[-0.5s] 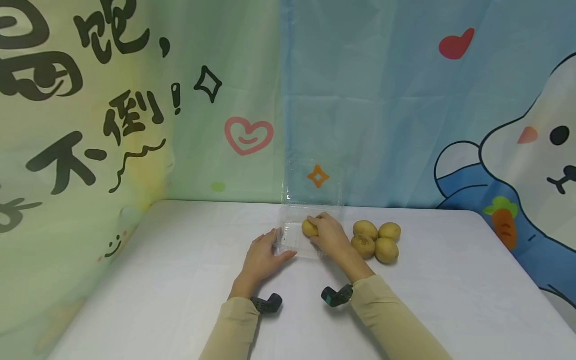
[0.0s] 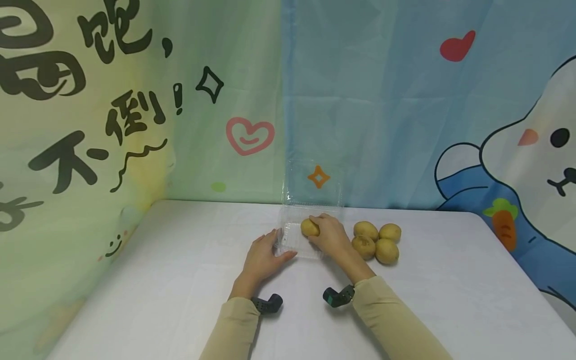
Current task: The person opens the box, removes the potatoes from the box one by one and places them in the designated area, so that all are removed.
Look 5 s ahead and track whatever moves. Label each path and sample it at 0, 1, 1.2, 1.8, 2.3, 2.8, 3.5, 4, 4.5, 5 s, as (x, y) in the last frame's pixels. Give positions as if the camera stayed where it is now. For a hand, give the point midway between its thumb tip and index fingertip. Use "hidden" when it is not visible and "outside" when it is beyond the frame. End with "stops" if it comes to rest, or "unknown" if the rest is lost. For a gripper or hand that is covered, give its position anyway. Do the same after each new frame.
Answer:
oval yellow potato: (311, 228) (320, 220) (329, 222) (362, 227) (389, 229) (410, 238) (412, 248) stops
right hand: (315, 225) (325, 218) (334, 219) (367, 226) (393, 228) (412, 236) (415, 246) stops

